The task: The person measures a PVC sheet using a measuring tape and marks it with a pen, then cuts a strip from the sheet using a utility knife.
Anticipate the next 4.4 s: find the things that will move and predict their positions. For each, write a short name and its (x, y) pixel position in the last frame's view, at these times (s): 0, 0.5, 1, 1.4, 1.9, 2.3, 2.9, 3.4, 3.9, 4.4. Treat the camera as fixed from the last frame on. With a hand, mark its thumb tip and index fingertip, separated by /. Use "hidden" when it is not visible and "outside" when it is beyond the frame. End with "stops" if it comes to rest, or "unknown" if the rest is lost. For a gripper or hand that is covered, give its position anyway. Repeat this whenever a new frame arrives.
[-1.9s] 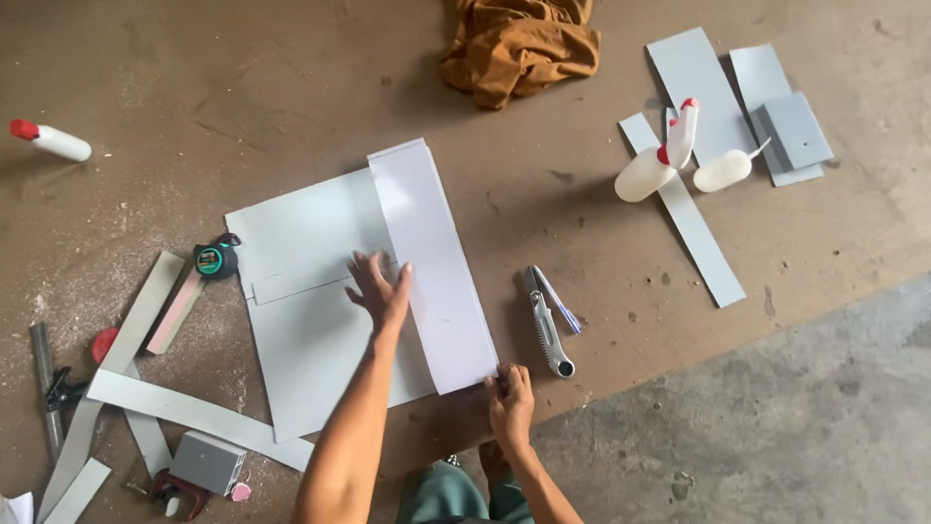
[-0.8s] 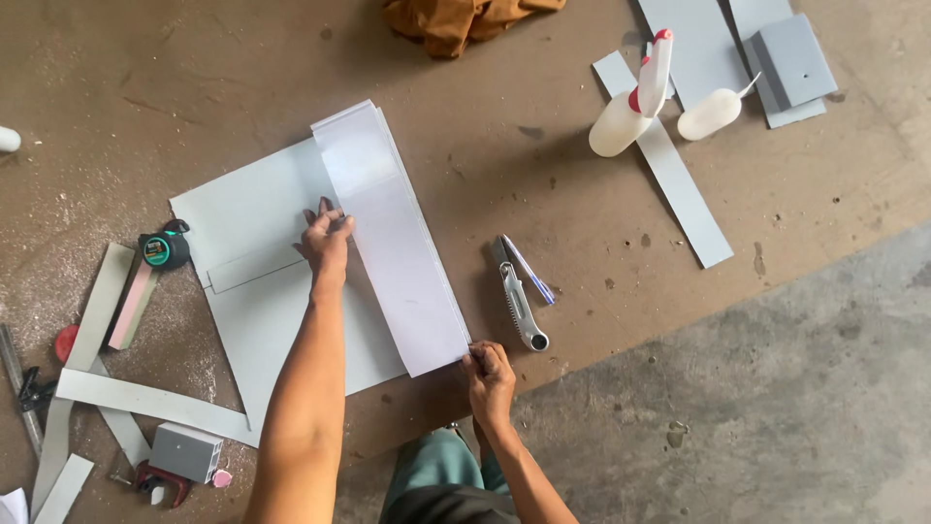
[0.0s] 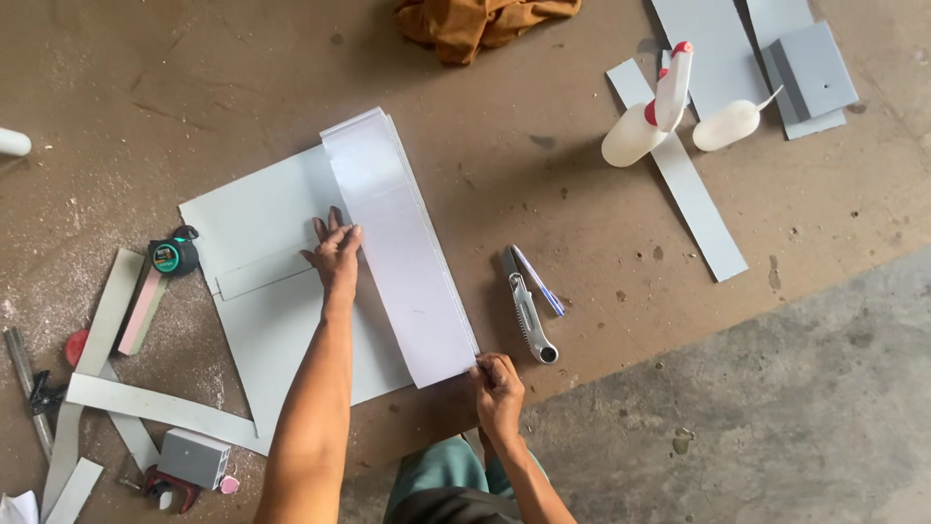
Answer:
silver utility knife: (529, 313) (529, 313) (529, 313) (529, 313) (529, 313) (529, 313) (529, 313) (529, 313) (521, 293) (430, 187)
left hand: (359, 228)/(362, 228) (359, 228)/(362, 227) (361, 229)/(361, 231) (358, 227)/(359, 228) (359, 227)/(360, 228) (359, 227)/(355, 224) (407, 264)/(398, 209) (439, 311)/(411, 215) stops
right hand: (474, 367)/(477, 368) (474, 367)/(479, 371) (474, 365)/(478, 369) (472, 366)/(477, 369) (474, 364)/(478, 369) (474, 366)/(478, 370) (471, 363)/(476, 367) (478, 366)/(483, 362) (511, 316)/(536, 284) (425, 163)/(423, 154)

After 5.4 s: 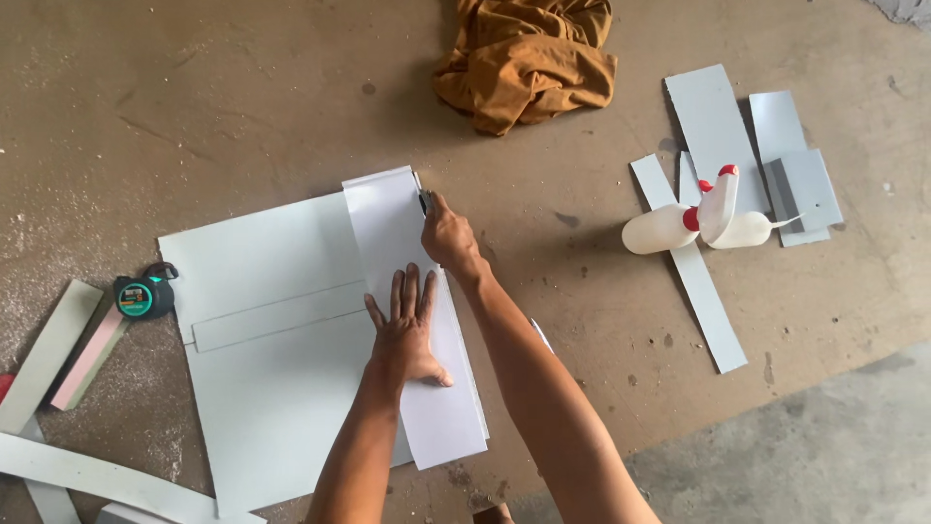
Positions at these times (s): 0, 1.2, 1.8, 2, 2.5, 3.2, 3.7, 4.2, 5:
silver utility knife: (433, 221) (445, 243) (458, 320) (470, 351) (493, 439) (509, 483) (508, 337) (440, 223) (437, 217)
right hand: (432, 213)/(430, 196) (443, 234)/(439, 229) (459, 313)/(455, 299) (466, 346)/(466, 330) (492, 438)/(490, 411) (510, 484)/(509, 455) (506, 338)/(503, 308) (441, 209)/(440, 194) (437, 218)/(436, 199)

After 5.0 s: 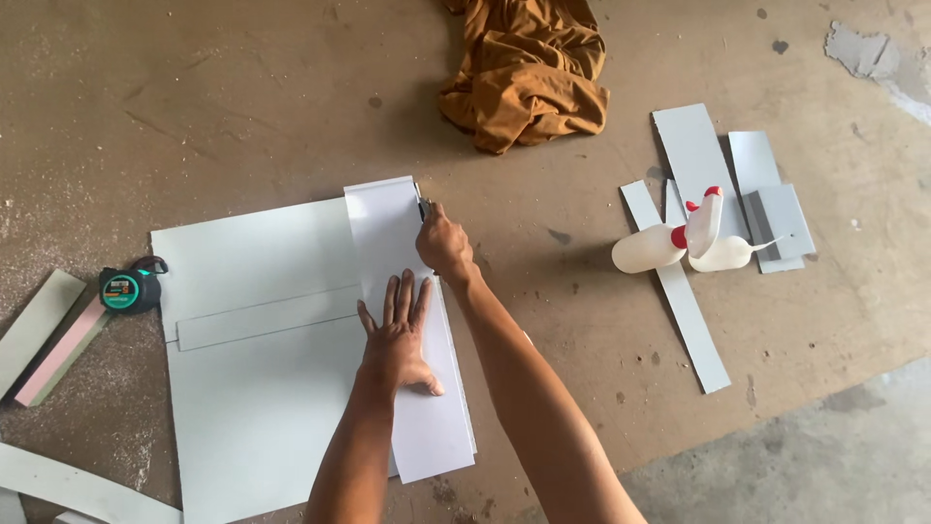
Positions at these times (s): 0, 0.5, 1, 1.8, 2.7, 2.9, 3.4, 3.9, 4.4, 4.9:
silver utility knife: (431, 227) (435, 254) (450, 328) (479, 460) (496, 517) (515, 494) (448, 251) (434, 237) (432, 229) (441, 261)
right hand: (430, 227)/(431, 210) (435, 244)/(433, 241) (449, 320)/(443, 314) (476, 458)/(474, 435) (496, 513)/(491, 485) (518, 480)/(509, 443) (452, 220)/(446, 205) (431, 212)/(425, 199) (430, 220)/(428, 205) (438, 247)/(439, 248)

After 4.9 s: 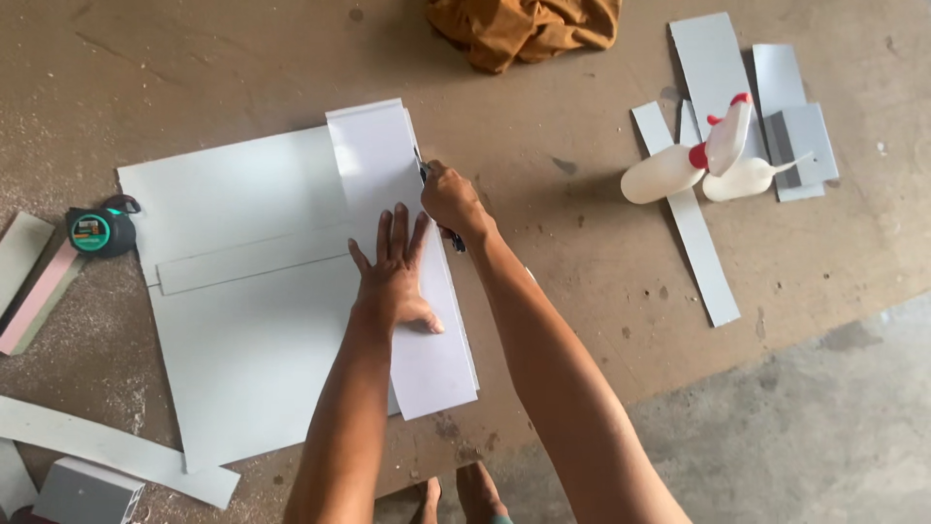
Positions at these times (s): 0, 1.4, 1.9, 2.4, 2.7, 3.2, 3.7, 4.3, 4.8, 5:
wide white plastic straightedge panel: (402, 258) (402, 257) (403, 259) (400, 267) (396, 274) (226, 338) outside outside stops
large light grey PVC sheet: (297, 269) (297, 269) (297, 269) (297, 269) (297, 269) (297, 269) (297, 269) (292, 276) (307, 211) (259, 141)
silver utility knife: (438, 201) (489, 404) (496, 434) (517, 492) (595, 333) (591, 339) stops
left hand: (440, 337)/(424, 216) (435, 331)/(417, 212) (434, 330)/(415, 211) (434, 329)/(419, 214) (458, 333)/(384, 262) (268, 403)/(208, 316) (111, 482)/outside (178, 396)/(106, 374) (274, 364)/(237, 341) (258, 325)/(217, 283)
right hand: (435, 185)/(436, 187) (484, 374)/(477, 351) (491, 409)/(484, 388) (514, 457)/(510, 420) (577, 333)/(595, 313) (438, 349)/(488, 324) (418, 342)/(478, 334) (403, 347)/(481, 332) (486, 224)/(481, 241) (447, 83)/(447, 115)

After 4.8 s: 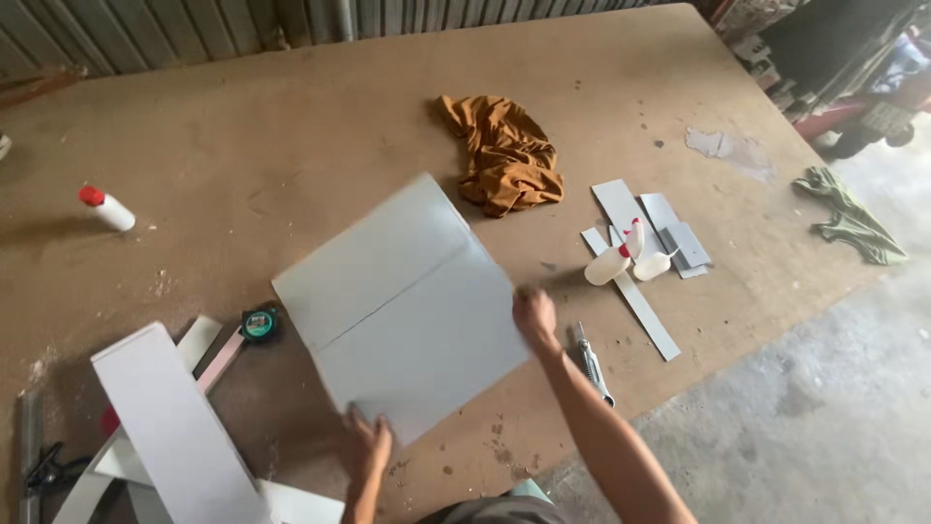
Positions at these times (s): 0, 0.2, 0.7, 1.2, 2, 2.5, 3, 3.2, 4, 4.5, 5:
large light grey PVC sheet: (404, 303) (416, 255) (416, 249) (426, 247) (428, 237) (424, 234) (423, 234) (426, 231) (334, 235) (388, 244) (391, 235)
silver utility knife: (592, 367) (592, 367) (592, 367) (592, 367) (592, 367) (592, 367) (592, 367) (592, 367) (590, 364) (589, 362) (587, 314)
left hand: (381, 413)/(348, 402) (404, 358)/(382, 335) (411, 209)/(409, 204) (408, 198)/(417, 200) (358, 194)/(361, 187) (283, 195)/(282, 181) (305, 190)/(307, 199) (286, 188)/(290, 175) (367, 109)/(357, 52) (526, 220)/(539, 218) (522, 202)/(524, 189)
right hand: (517, 298)/(515, 309) (518, 222)/(518, 234) (502, 206)/(504, 202) (435, 198)/(441, 194) (493, 195)/(496, 184) (541, 188)/(550, 179) (542, 182)/(544, 184) (543, 177)/(547, 170) (520, 235)/(522, 223) (583, 382)/(604, 365) (599, 317)/(579, 312)

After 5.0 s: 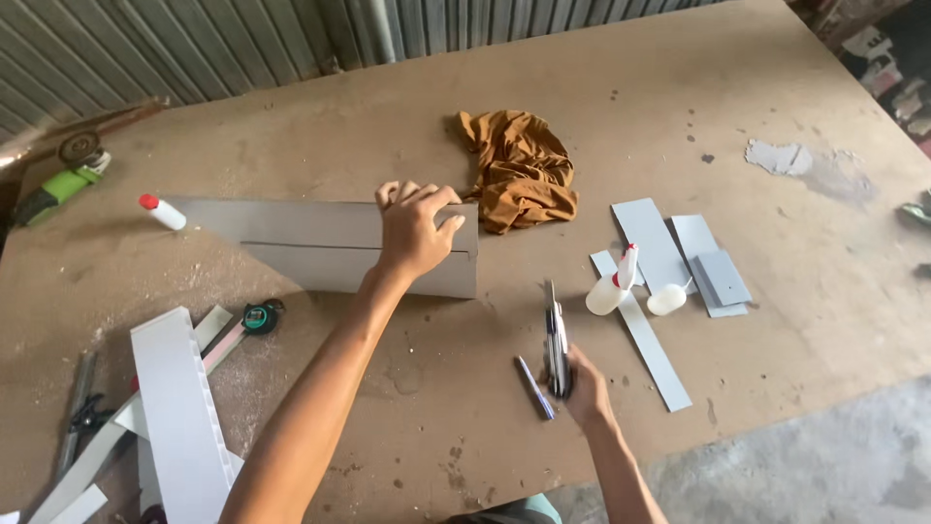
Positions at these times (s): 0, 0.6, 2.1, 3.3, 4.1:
large light grey PVC sheet: (342, 247) (351, 249) (354, 222) (356, 305) (357, 281)
silver utility knife: (557, 345) (540, 221) (538, 236) (515, 332) (513, 309)
thin PVC offcut strip: hidden hidden hidden (482, 290) (482, 269)
left hand: (456, 222)/(457, 209) (452, 210)/(452, 196) (455, 209)/(456, 197) (436, 353)/(454, 363) (431, 338)/(447, 342)
right hand: (565, 351)/(548, 342) (553, 233)/(549, 213) (540, 254)/(537, 238) (525, 342)/(512, 324) (516, 314)/(504, 299)

